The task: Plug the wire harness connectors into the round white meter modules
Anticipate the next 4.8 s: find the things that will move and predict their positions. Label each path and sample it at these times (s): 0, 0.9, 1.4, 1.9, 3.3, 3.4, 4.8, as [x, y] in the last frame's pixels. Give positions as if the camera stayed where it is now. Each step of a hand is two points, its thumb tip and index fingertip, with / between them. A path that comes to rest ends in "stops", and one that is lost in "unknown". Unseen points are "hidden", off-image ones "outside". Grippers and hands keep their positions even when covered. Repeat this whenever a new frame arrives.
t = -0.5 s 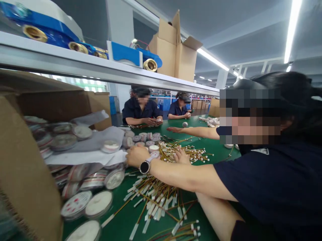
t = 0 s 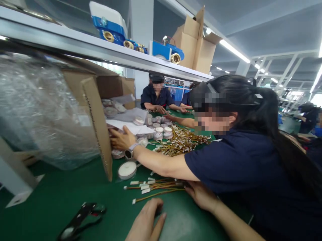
round white meter module: hidden hidden [188, 160] [188, 160] [145, 235] [145, 235] outside
yellow wire harness with white connectors: hidden hidden hidden hidden [174, 175] [181, 171] [170, 221]
left hand: [163, 215]/[164, 211] [140, 196]/[136, 187] unknown
right hand: [187, 188]/[183, 179] [196, 192]/[193, 185] [205, 185]/[205, 172] [199, 170]/[198, 160] [169, 172]/[169, 173] [176, 169]/[175, 167] [151, 240]/[161, 236]

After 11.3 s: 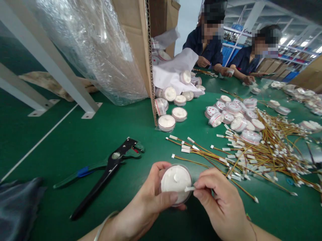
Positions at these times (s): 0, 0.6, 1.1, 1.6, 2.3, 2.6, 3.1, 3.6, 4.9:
round white meter module: [176, 185] [182, 198] [182, 195] [180, 196] [180, 197] [179, 197] [179, 197] [183, 197] [184, 193]
yellow wire harness with white connectors: [197, 189] [197, 193] [198, 193] [191, 199] [192, 198] [195, 198] [200, 194] [201, 198] [198, 197]
left hand: [180, 191]/[175, 169] [184, 207]/[179, 176] [188, 208]/[182, 172] [188, 212]/[185, 175] [183, 214]/[182, 182] [182, 217]/[182, 182] [178, 220]/[181, 182] [178, 213]/[184, 183] outside/[179, 180]
right hand: [197, 190]/[196, 193] [198, 196]/[195, 195] [198, 192]/[195, 192] [191, 201]/[191, 201] [190, 200]/[193, 201] [190, 199]/[198, 203] [187, 212]/[189, 177] [186, 228]/[183, 180] [180, 216]/[183, 175]

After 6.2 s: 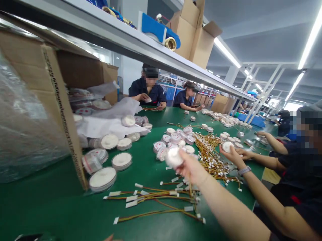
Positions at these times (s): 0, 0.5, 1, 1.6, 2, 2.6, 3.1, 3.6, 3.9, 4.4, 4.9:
round white meter module: [122, 161] [122, 161] [122, 183] outside outside outside outside outside outside outside outside
yellow wire harness with white connectors: hidden hidden hidden [143, 197] outside outside outside outside outside outside outside
right hand: [190, 141]/[186, 143] [160, 143]/[160, 143] [116, 205]/[120, 179] [141, 191]/[142, 196] outside outside outside outside outside outside outside

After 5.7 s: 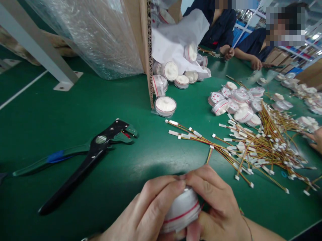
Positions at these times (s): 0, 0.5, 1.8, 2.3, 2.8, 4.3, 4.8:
round white meter module: [180, 210] [180, 200] [204, 143] hidden hidden hidden hidden
round white meter module: [165, 106] [165, 106] [165, 106] [165, 106] [158, 109] [167, 165] [161, 157]
yellow wire harness with white connectors: [208, 159] [208, 158] [229, 154] hidden hidden hidden hidden
yellow wire harness with white connectors: hidden hidden hidden hidden hidden [261, 116] [195, 167]
right hand: [194, 218]/[172, 185] [202, 224]/[177, 186] [216, 137]/[204, 139] unknown

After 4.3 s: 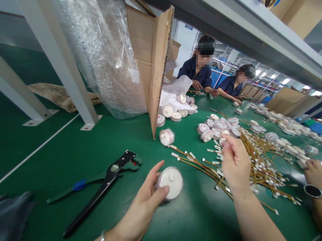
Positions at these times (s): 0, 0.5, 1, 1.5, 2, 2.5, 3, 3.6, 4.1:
round white meter module: [170, 183] [166, 177] [166, 187] [171, 192] [168, 195] [169, 193] [169, 193] [168, 191] [172, 194]
yellow wire harness with white connectors: [225, 144] [189, 182] [191, 193] [193, 196] [191, 197] [191, 197] [192, 196] [196, 194] [202, 203]
left hand: [167, 182]/[163, 165] [165, 181]/[161, 168] [173, 194]/[164, 172] [176, 201]/[166, 180] [172, 205]/[166, 179] [174, 202]/[168, 180] [172, 201]/[166, 183] [170, 197]/[163, 181] [168, 188]/[166, 180]
right hand: [227, 145]/[221, 137] [187, 185]/[179, 183] [183, 191]/[184, 179] [190, 198]/[184, 198] [190, 201]/[182, 203] [190, 200]/[182, 200] [189, 201]/[186, 202] [177, 216]/[184, 181] [172, 211]/[177, 179]

